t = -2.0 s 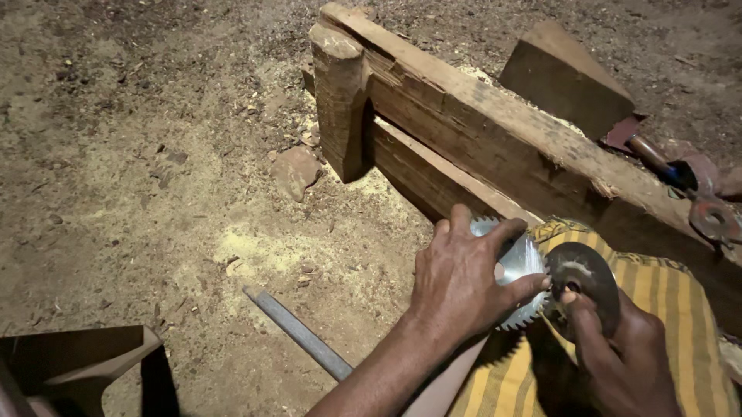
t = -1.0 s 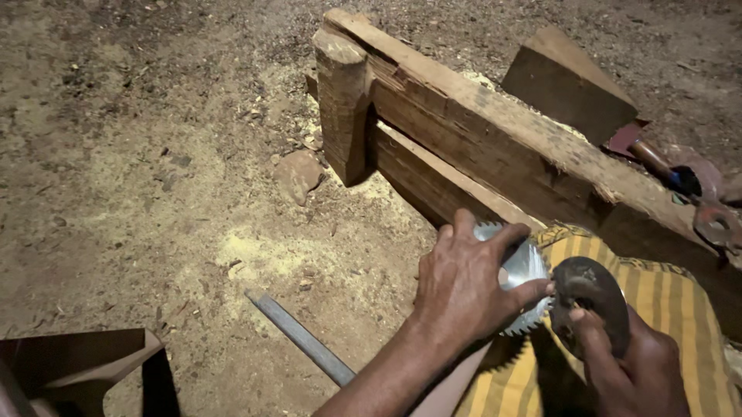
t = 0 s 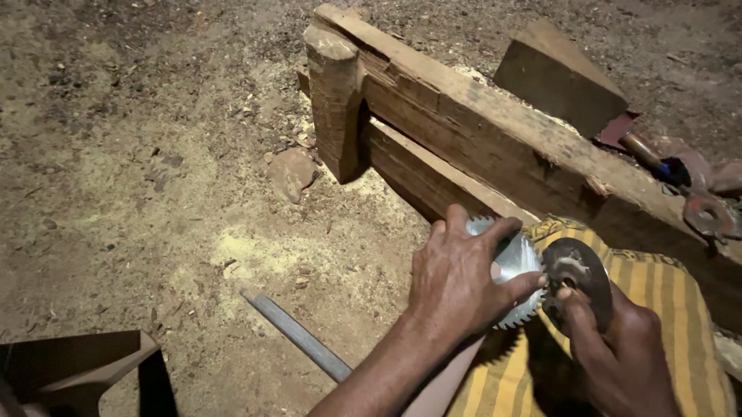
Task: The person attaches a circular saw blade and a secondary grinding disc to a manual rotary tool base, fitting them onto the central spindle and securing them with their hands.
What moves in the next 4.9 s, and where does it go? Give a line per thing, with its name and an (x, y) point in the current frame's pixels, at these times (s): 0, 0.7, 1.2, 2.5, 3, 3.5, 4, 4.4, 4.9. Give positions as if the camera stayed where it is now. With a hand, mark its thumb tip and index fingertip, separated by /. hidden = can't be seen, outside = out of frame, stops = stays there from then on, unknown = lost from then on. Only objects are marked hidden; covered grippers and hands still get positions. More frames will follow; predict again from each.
dark round grinding disc: (575, 286) (583, 300) (573, 287) (581, 299) (580, 298) (573, 299) (576, 293) (575, 291) (571, 288)

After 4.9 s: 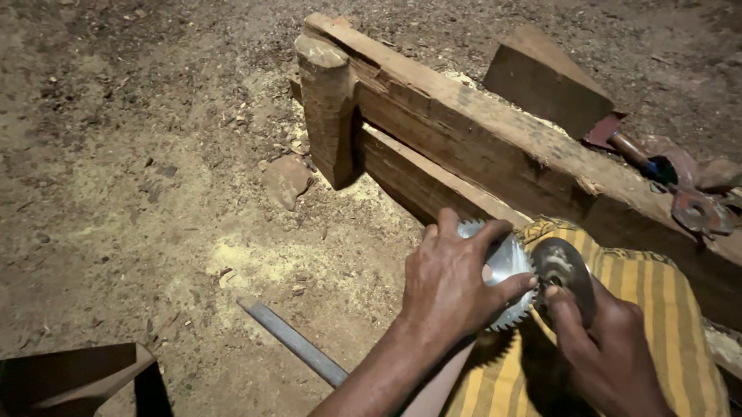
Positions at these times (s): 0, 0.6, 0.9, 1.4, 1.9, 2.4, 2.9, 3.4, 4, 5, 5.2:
dark round grinding disc: (561, 285) (562, 286) (564, 287) (569, 292) (567, 290) (568, 297) (569, 289) (563, 285) (565, 291) (573, 303) (563, 286)

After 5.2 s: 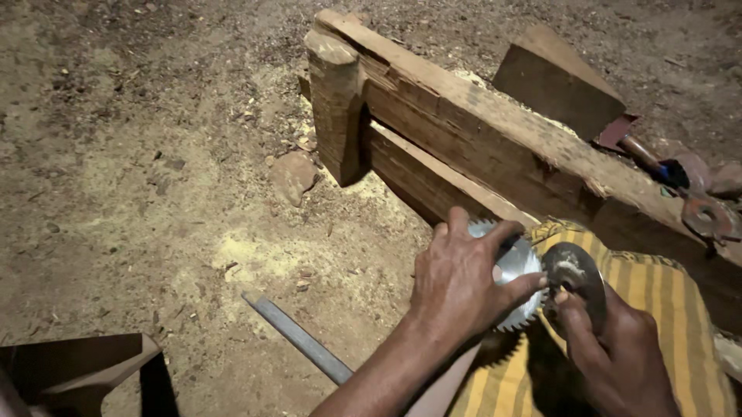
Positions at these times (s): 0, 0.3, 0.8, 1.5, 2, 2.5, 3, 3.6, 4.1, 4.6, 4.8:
dark round grinding disc: (573, 290) (579, 297) (574, 293) (577, 297) (571, 290) (580, 302) (579, 304) (582, 306) (572, 291) (579, 302) (572, 288)

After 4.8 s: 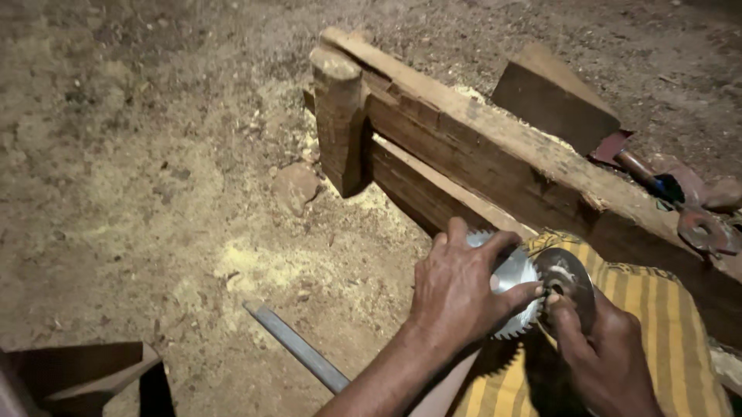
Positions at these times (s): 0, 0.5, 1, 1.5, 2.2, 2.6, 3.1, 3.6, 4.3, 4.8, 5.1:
silver toothed circular saw blade: (501, 284) (525, 274) (649, 309) (638, 328) (649, 323) (613, 300) (587, 288) (573, 277) (579, 281) (596, 289) (601, 295)
dark round grinding disc: (563, 292) (581, 343) (537, 333) (554, 340) (574, 353) (560, 343) stops
left hand: (537, 297)/(514, 234) (565, 266)/(537, 199) (699, 305)/(650, 223) (667, 298)/(642, 252) (693, 304)/(663, 247) (636, 266)/(625, 223) (599, 243)/(600, 215) (568, 226)/(590, 210) (581, 234)/(599, 211) (615, 251)/(616, 217) (625, 262)/(623, 221)
right hand: (556, 303)/(553, 292) (576, 337)/(576, 324) (540, 326)/(550, 308) (557, 333)/(559, 315) (565, 341)/(563, 314) (556, 343)/(564, 318) (557, 335)/(572, 320) (559, 335)/(571, 322) (562, 334)/(571, 319) (558, 335)/(570, 318) (557, 337)/(569, 320)

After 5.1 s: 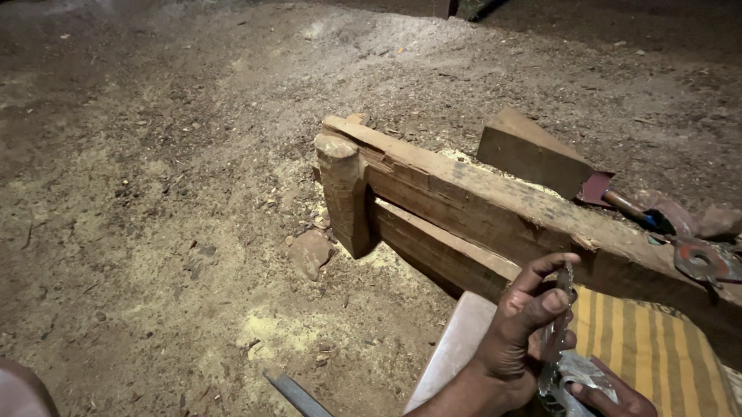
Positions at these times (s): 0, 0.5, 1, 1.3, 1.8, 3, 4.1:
dark round grinding disc: (579, 387) (581, 387) (583, 386) (582, 387) (582, 386) (567, 398) (567, 398)
left hand: (564, 297)/(572, 258) (569, 301)/(578, 260) (571, 301)/(580, 262) (569, 300)/(579, 260) (558, 291)/(571, 258) (550, 285)/(562, 257) (571, 301)/(574, 262)
right hand: (578, 383)/(592, 364) (577, 386)/(590, 362) (574, 386)/(586, 362) (575, 386)/(589, 362) (574, 385)/(591, 360) (594, 367)/(605, 357) (609, 318)/(591, 309)

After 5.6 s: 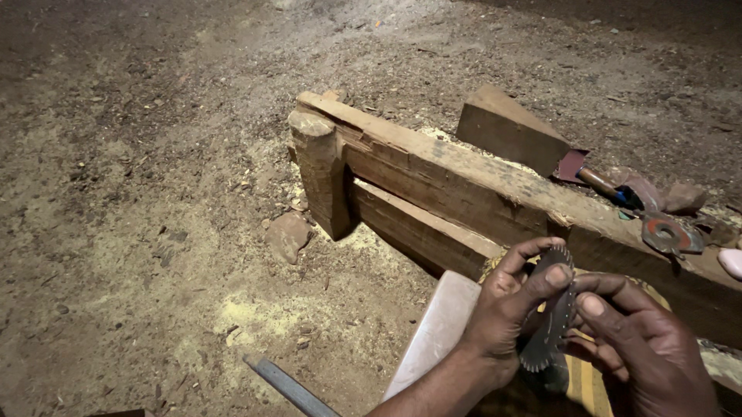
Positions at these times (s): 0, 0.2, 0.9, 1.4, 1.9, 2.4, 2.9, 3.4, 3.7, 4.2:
silver toothed circular saw blade: (548, 308) (545, 307) (546, 319) (546, 318) (544, 318) (544, 320) (546, 321) (553, 321) stops
left hand: (557, 272)/(555, 243) (552, 263)/(554, 249) (544, 262)/(556, 296) (544, 262)/(561, 297) (543, 263)/(563, 302) (548, 257)/(576, 305) (551, 263)/(565, 283) (559, 269)/(555, 268) (560, 270)/(550, 263) (577, 281)/(558, 268)
right hand: (590, 302)/(572, 290) (582, 298)/(567, 285) (572, 292)/(561, 285) (567, 294)/(560, 286) (564, 295)/(559, 284) (564, 303)/(561, 286) (576, 309)/(568, 290) (593, 307)/(576, 294) (596, 313)/(576, 296) (608, 343)/(585, 314)

